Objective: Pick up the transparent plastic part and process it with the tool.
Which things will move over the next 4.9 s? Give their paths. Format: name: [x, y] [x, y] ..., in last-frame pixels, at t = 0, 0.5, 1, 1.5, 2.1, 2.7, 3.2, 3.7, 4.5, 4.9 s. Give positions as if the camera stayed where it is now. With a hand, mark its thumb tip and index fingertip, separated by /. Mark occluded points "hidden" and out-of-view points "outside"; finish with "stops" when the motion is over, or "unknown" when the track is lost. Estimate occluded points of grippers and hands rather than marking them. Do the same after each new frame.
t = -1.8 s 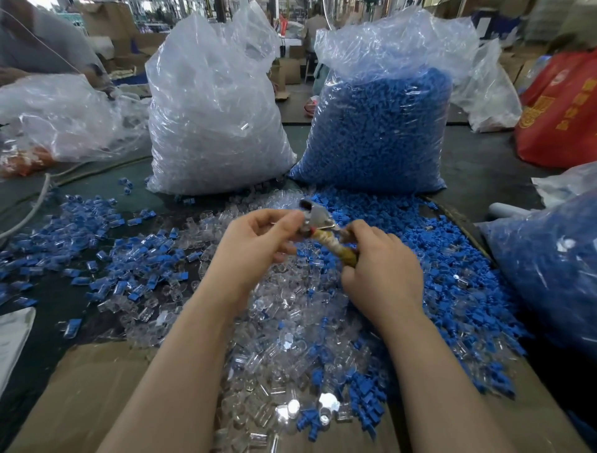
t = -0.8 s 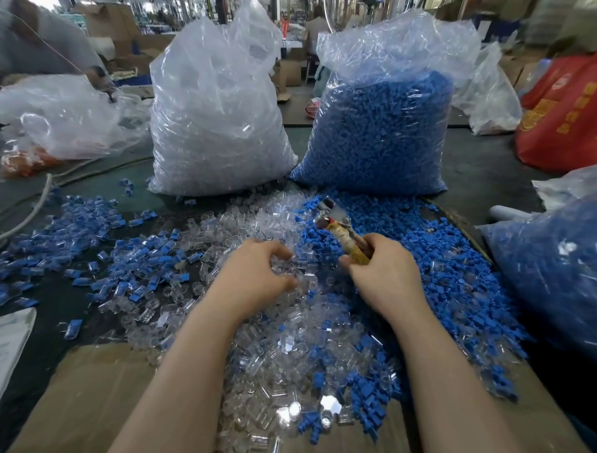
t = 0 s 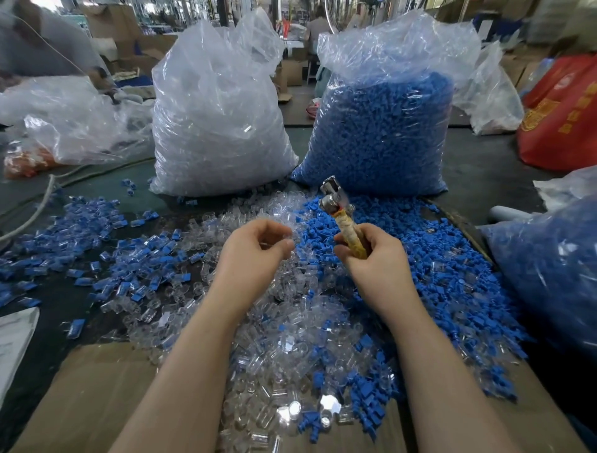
metal pliers with taped handle: [344, 220] [347, 216] [350, 214] [347, 214] [343, 216] [336, 220] [339, 215] [339, 220] [331, 230] [341, 215]
small transparent plastic part: [290, 237] [300, 232] [301, 229] [307, 233] [317, 235] [317, 231] [316, 232] [303, 218] [287, 211] [316, 229]
small blue plastic insert: hidden hidden hidden hidden [324, 236] [321, 232] [321, 233] [307, 220] [292, 213] [321, 228]
left hand: [293, 239]/[293, 232] [299, 241]/[299, 228] [305, 238]/[301, 225] [305, 232]/[306, 235] [313, 245]/[317, 231] [321, 242]/[318, 231] [319, 243]/[314, 230] [300, 226]/[299, 216] [293, 222]/[286, 206] [317, 236]/[320, 223]
right hand: [336, 245]/[337, 242] [336, 238]/[336, 240] [338, 236]/[335, 234] [328, 235]/[329, 232] [328, 236]/[331, 236] [325, 242]/[323, 236] [326, 238]/[325, 238] [322, 248]/[327, 242] [317, 252]/[327, 256] [322, 234]/[329, 245]

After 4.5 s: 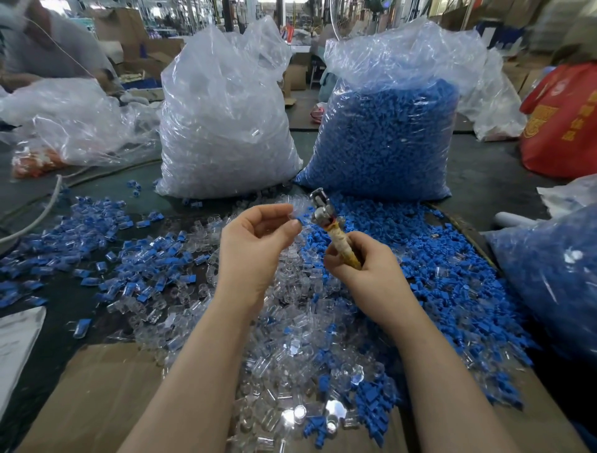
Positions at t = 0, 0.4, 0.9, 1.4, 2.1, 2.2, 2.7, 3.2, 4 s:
metal pliers with taped handle: [337, 234] [347, 220] [345, 220] [327, 243] [327, 245] [328, 245] [329, 247] [374, 225] [357, 259]
small transparent plastic part: [294, 215] [323, 233] [324, 233] [283, 210] [293, 213] [293, 213] [298, 212] [176, 231] hidden
small blue plastic insert: [298, 217] [327, 232] [327, 233] [290, 213] [299, 216] [300, 217] [304, 217] [179, 232] hidden
left hand: [300, 225]/[293, 210] [323, 240]/[327, 227] [324, 241]/[325, 228] [289, 217]/[278, 205] [297, 223]/[289, 205] [299, 224]/[291, 206] [306, 220]/[297, 202] [172, 225]/[182, 223] [280, 253]/[284, 252]
right hand: [323, 256]/[332, 260] [328, 238]/[335, 249] [327, 238]/[332, 250] [315, 267]/[330, 265] [318, 269]/[330, 264] [322, 271]/[333, 265] [337, 276]/[335, 265] [376, 240]/[376, 238] [362, 275]/[380, 282]

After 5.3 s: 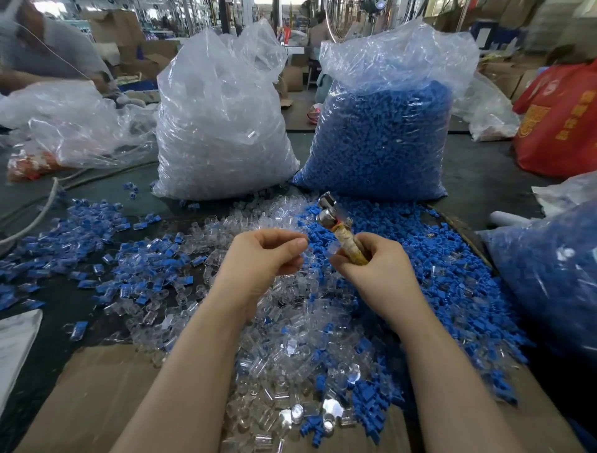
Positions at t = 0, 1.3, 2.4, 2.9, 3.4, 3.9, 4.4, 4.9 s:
metal pliers with taped handle: [342, 234] [353, 241] [337, 230] [356, 220] [362, 218] [358, 218] [359, 219] [351, 221]
small transparent plastic part: [306, 238] [297, 232] [313, 237] [320, 238] [320, 229] [321, 227] [324, 226] [320, 223]
left hand: [307, 246]/[307, 241] [298, 241]/[297, 225] [316, 245]/[312, 232] [323, 243]/[316, 240] [321, 238]/[320, 224] [320, 240]/[321, 224] [324, 238]/[323, 225] [325, 235]/[319, 223]
right hand: [330, 256]/[344, 264] [347, 261]/[353, 263] [322, 248]/[328, 251] [329, 235]/[334, 239] [333, 231]/[338, 235] [332, 230]/[335, 238] [334, 230]/[337, 238] [332, 233]/[332, 240]

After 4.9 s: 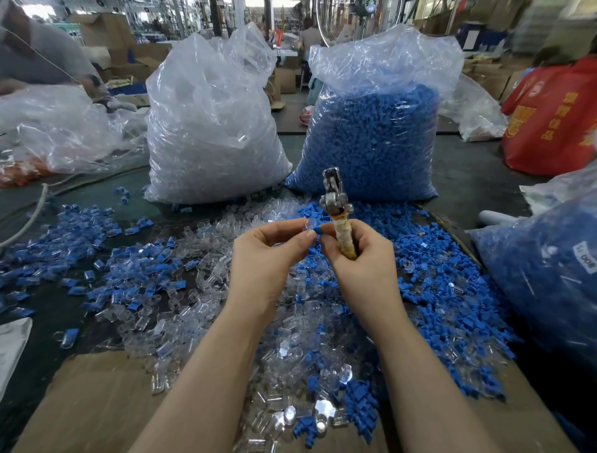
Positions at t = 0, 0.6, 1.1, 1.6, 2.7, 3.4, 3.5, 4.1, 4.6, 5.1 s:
metal pliers with taped handle: [340, 222] [338, 233] [337, 229] [338, 227] [322, 248] [321, 251] [320, 250] [330, 250] [361, 252] [353, 263]
small transparent plastic part: [310, 225] [287, 211] [297, 222] [310, 230] [286, 218] [287, 221] [287, 221] [271, 213] hidden hidden
small blue plastic insert: [317, 229] [293, 216] [301, 221] [315, 231] [291, 220] [293, 222] [292, 222] [277, 215] hidden hidden
left hand: [314, 236]/[309, 225] [293, 222]/[284, 206] [301, 229]/[301, 217] [314, 236]/[315, 226] [289, 224]/[282, 209] [290, 228]/[281, 205] [289, 228]/[280, 204] [269, 220]/[266, 201] [131, 251]/[149, 233] [271, 273]/[270, 261]
right hand: [322, 235]/[323, 241] [323, 252]/[323, 249] [316, 236]/[333, 254] [318, 233]/[328, 250] [308, 264]/[317, 261] [314, 269]/[319, 264] [316, 270]/[319, 266] [329, 262]/[334, 259] [372, 264]/[379, 268] [367, 275]/[373, 272]

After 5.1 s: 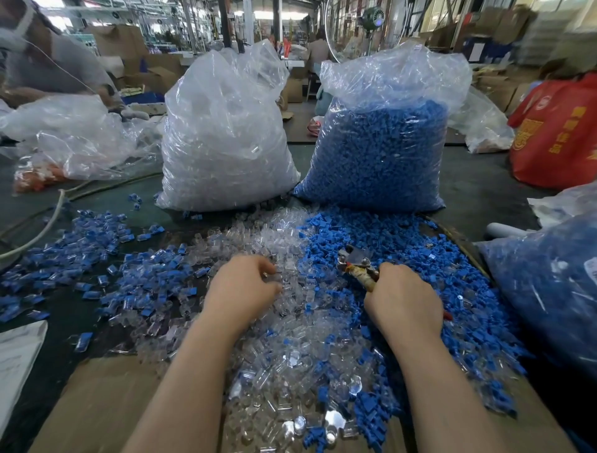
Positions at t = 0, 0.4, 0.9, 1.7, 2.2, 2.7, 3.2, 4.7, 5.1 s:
metal pliers with taped handle: [361, 274] [359, 272] [369, 261] [356, 262] [347, 242] [356, 237] [348, 240] [340, 245] [341, 244]
small transparent plastic part: hidden hidden [291, 255] [304, 256] [321, 257] [321, 252] stops
left hand: [281, 282]/[279, 270] [280, 289]/[284, 287] [284, 255]/[288, 254] [303, 263]/[299, 256] [324, 265]/[319, 255] [322, 261]/[324, 246] [324, 261]/[326, 245] [320, 260]/[322, 245] [318, 258]/[321, 244]
right hand: [375, 285]/[382, 282] [372, 284]/[378, 272] [373, 272]/[381, 277] [365, 271]/[372, 273] [333, 266]/[345, 267] [335, 255]/[340, 259] [331, 257]/[333, 258] [323, 257]/[328, 262] [323, 255]/[327, 263]

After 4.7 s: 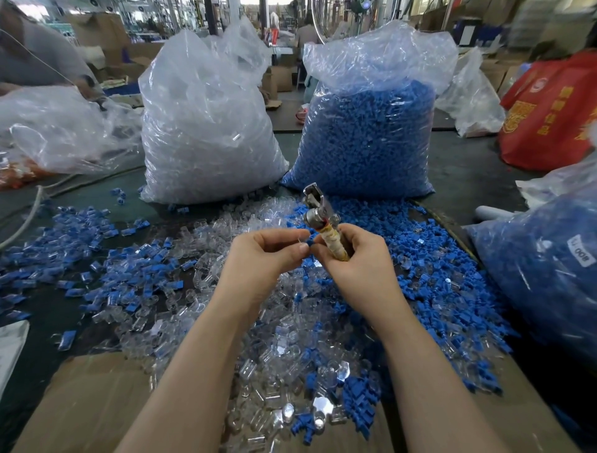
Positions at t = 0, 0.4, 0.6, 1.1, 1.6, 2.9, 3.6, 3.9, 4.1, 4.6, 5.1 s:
metal pliers with taped handle: [328, 233] [329, 231] [336, 230] [326, 249] [325, 255] [352, 263] [346, 257] [348, 240] [349, 233] [350, 232] [343, 232]
small transparent plastic part: [305, 240] [306, 239] [299, 230] [289, 219] [290, 223] hidden hidden hidden hidden hidden hidden
small blue plastic insert: [311, 241] [310, 239] [304, 231] [295, 223] [296, 225] hidden hidden hidden hidden hidden hidden
small transparent plastic part: hidden hidden hidden hidden hidden hidden hidden hidden hidden [280, 242] [290, 227]
left hand: [307, 248]/[309, 233] [306, 246]/[309, 232] [300, 239]/[300, 225] [293, 230]/[288, 209] [292, 233]/[288, 209] [135, 231]/[147, 222] [270, 272]/[269, 271] [280, 273]/[275, 276] [280, 269]/[276, 274] [274, 236]/[271, 239] [288, 237]/[291, 222]
right hand: [311, 245]/[316, 250] [311, 243]/[315, 251] [316, 244]/[319, 249] [313, 264]/[322, 263] [323, 269]/[320, 265] [361, 270]/[369, 274] [355, 267]/[365, 261] [342, 245]/[348, 253] [332, 243]/[341, 241] [327, 240]/[338, 242] [316, 238]/[319, 239]

